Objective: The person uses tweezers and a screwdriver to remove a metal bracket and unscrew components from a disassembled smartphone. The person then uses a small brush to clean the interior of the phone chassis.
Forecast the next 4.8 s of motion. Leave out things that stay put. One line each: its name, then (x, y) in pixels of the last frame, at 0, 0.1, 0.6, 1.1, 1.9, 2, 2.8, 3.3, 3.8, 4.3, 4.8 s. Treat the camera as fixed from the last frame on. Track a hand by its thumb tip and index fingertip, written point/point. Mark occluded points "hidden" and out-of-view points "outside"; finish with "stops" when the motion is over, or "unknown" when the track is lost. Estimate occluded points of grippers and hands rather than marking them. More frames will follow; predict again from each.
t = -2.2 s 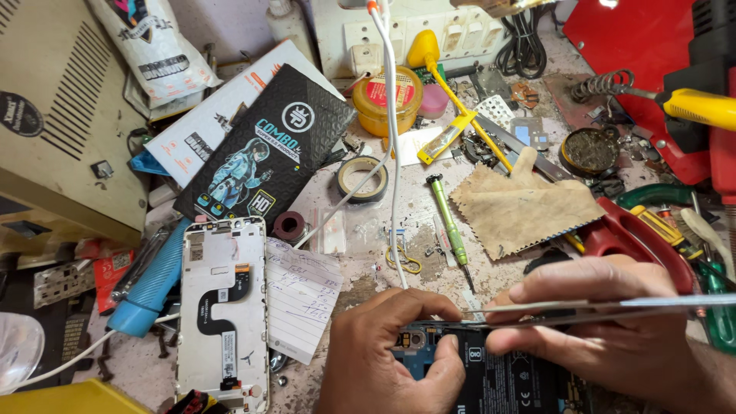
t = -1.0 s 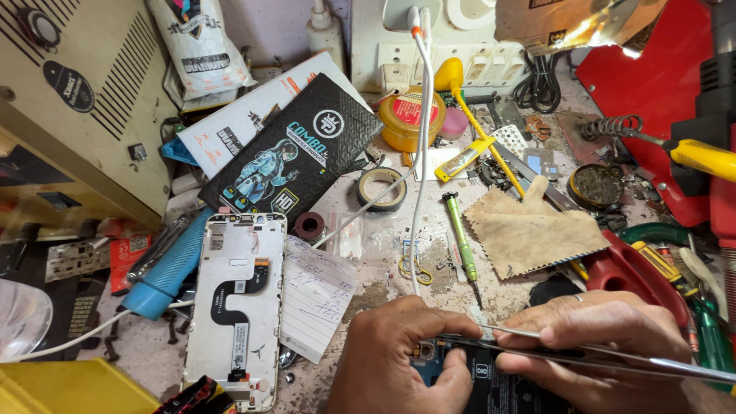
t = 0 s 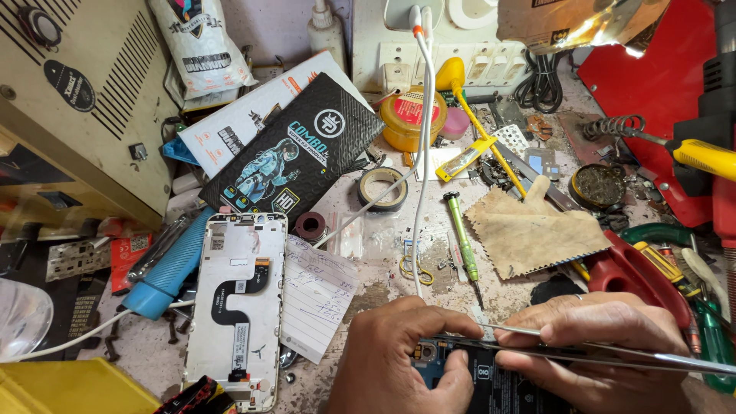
metal tweezers: (609, 355) (612, 355) (614, 354) (611, 349) (605, 344) (604, 344) (606, 341) (608, 351) (602, 360) (603, 355) (605, 340)
left hand: (456, 360)/(473, 334) (458, 361)/(468, 332) (460, 358)/(448, 337) (455, 358)/(449, 297) (456, 359)/(449, 298) (456, 360)/(449, 299) (458, 361)/(451, 302) (456, 360)/(450, 307) (451, 352)/(441, 329) (451, 351)/(444, 332) (454, 351)/(436, 346)
right hand: (512, 364)/(550, 324) (511, 365)/(549, 322) (509, 362)/(552, 321) (511, 361)/(555, 323) (518, 361)/(548, 328) (518, 364)/(550, 330) (526, 360)/(556, 327) (513, 365)/(550, 332) (504, 369)/(539, 327) (500, 370)/(531, 357) (509, 360)/(526, 331)

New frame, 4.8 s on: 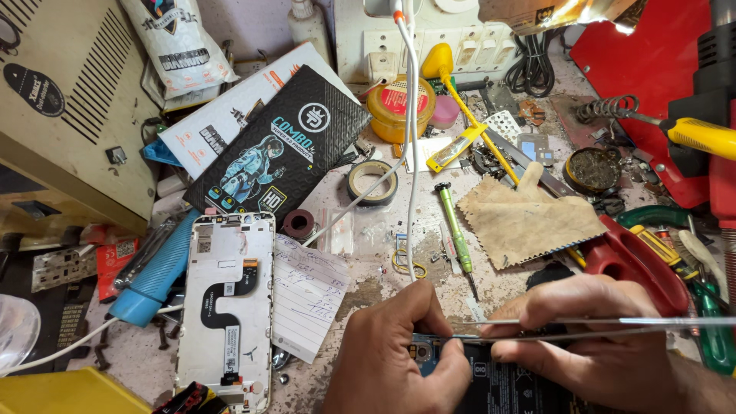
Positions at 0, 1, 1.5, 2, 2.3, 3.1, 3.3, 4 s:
blue smartphone chassis with battery: (490, 378) (497, 382) (499, 377) (498, 379) (507, 394) outside outside outside
metal tweezers: (604, 328) (618, 317) (646, 239) (602, 323) (512, 333) (578, 385) (559, 362) (572, 400)
left hand: (451, 345)/(433, 341) (449, 345)/(465, 328) (461, 347)/(469, 302) (467, 353)/(474, 337) (470, 358)/(471, 309) (500, 397)/(448, 265) (496, 395)/(448, 262) (496, 406)/(461, 282)
right hand: (507, 351)/(524, 321) (528, 348)/(545, 318) (607, 258)/(594, 268) (556, 313)/(538, 297) (499, 363)/(487, 351) (537, 390)/(530, 365) (527, 382)/(519, 355) (541, 397)/(508, 354)

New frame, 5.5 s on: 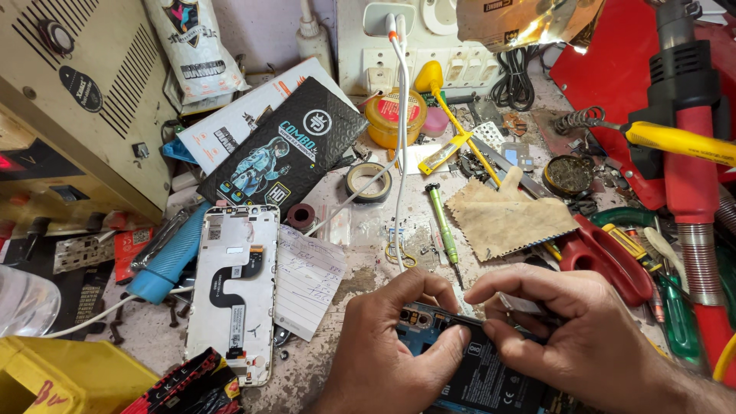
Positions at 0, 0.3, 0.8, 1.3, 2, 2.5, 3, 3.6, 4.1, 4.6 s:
blue smartphone chassis with battery: (474, 363) (477, 366) (476, 364) (475, 363) (475, 359) (470, 358) (471, 373) outside outside outside
metal tweezers: (526, 306) (526, 311) (525, 311) (526, 309) (520, 305) (520, 302) (489, 316) (507, 316) (507, 239) (500, 257)
left hand: (459, 334)/(451, 316) (462, 334)/(452, 319) (462, 334)/(457, 318) (460, 335)/(451, 315) (456, 329)/(449, 277) (451, 319)/(450, 301) (446, 353)/(423, 261) (447, 396)/(458, 270) (444, 407)/(463, 308) outside/(426, 334)
right hand: (501, 335)/(480, 299) (495, 335)/(476, 297) (496, 336)/(479, 297) (499, 337)/(478, 300) (498, 330)/(478, 292) (511, 318)/(482, 292) (483, 347)/(474, 337) (506, 340)/(486, 316) (527, 271)/(530, 239) (513, 297)/(529, 279)

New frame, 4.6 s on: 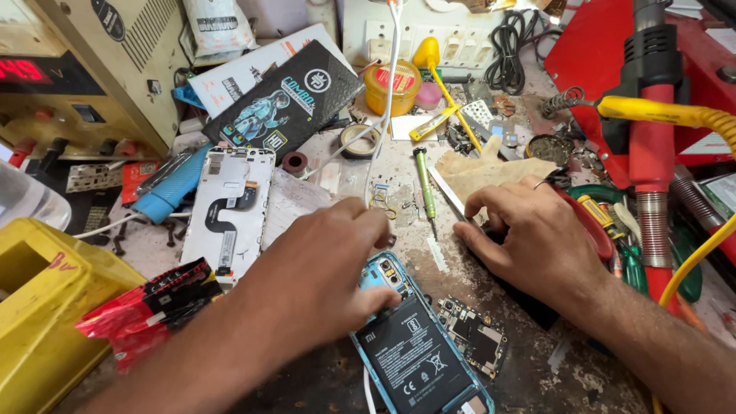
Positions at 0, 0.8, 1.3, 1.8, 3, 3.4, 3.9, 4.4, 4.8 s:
blue smartphone chassis with battery: (408, 345) (422, 306) (403, 271) (398, 241) (403, 237) stops
metal tweezers: (458, 204) (470, 186) stops
green precision screwdriver: (425, 190) (444, 197) (526, 204) (515, 233) (559, 277) (540, 306) (558, 270) (547, 270) (561, 288)
left hand: (401, 307)/(377, 244) (439, 328)/(425, 250) (385, 328)/(418, 261) (387, 286)/(411, 268) (397, 269)/(411, 260) (397, 272)/(412, 262) (393, 274)/(411, 263) (391, 268)/(407, 254) (391, 270)/(407, 256)
right hand: (461, 231)/(475, 216) (461, 235)/(464, 217) (503, 218)/(486, 208) (483, 228)/(519, 150) (506, 262)/(509, 247) (557, 284)/(539, 260) (548, 230)/(519, 233) (571, 220)/(536, 220) (603, 239)/(565, 249)

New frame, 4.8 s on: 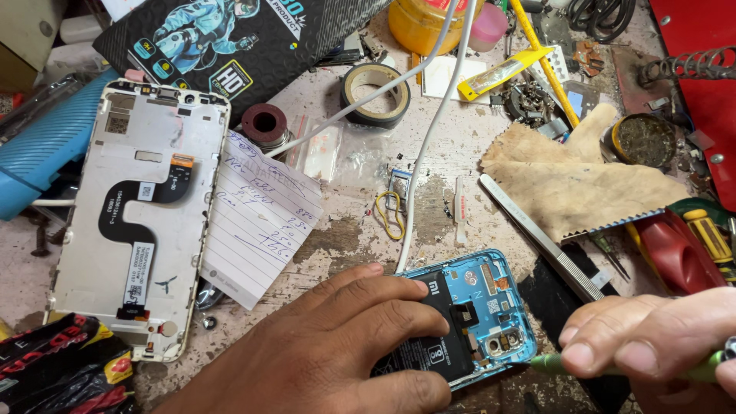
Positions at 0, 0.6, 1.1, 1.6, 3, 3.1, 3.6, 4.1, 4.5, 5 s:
blue smartphone chassis with battery: (425, 330) (424, 331) (426, 327) (423, 326) (442, 367) (442, 367) (442, 367) (444, 337) stops
green precision screwdriver: (615, 367) (618, 362) (624, 346) (628, 317) (731, 267) (724, 275) (658, 348) (605, 351) (609, 355) (611, 357)
left hand: outside/(436, 392) outside/(437, 395) outside/(442, 386) (412, 406)/(431, 371) (521, 266)/(517, 247) (519, 260)/(524, 241) (477, 408)/(476, 360) (405, 396)/(410, 385) (406, 394)/(411, 382) (428, 402)/(417, 397)
right hand: outside/(665, 357) (721, 366)/(661, 344) outside/(670, 328) (695, 312)/(670, 301) outside outside (686, 345)/outside (629, 347)/(698, 289) (628, 352)/(701, 300) (643, 352)/(700, 311)

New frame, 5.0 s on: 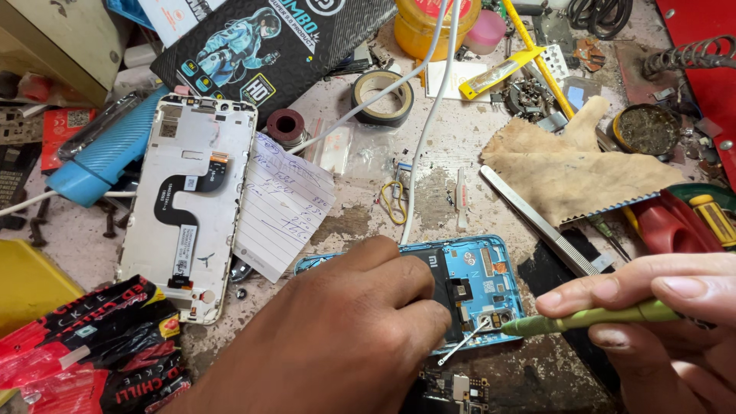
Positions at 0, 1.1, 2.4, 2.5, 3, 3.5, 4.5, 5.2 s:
blue smartphone chassis with battery: (435, 293) (421, 277) (421, 277) (421, 277) (442, 292) (479, 284) stops
green precision screwdriver: (592, 317) (625, 314) (600, 312) (591, 319) (597, 330) (618, 345) hidden hidden
thin metal bracket strip: (463, 342) hidden (496, 331) (490, 331) (481, 336) hidden hidden hidden
left hand: (419, 348)/(409, 343) (441, 355)/(426, 344) (450, 363)/(467, 324) (446, 345)/(463, 316) (414, 319)/(431, 232) (444, 316)/(456, 249) (448, 322)/(456, 242) (441, 320)/(457, 241)
right hand: (623, 312)/(670, 270) (627, 288)/(632, 259) (529, 336)/(525, 325) (523, 341)/(524, 321) (531, 344)/(524, 323) (534, 350)/(531, 323) (512, 351)/(511, 329) (510, 371)/(500, 330)

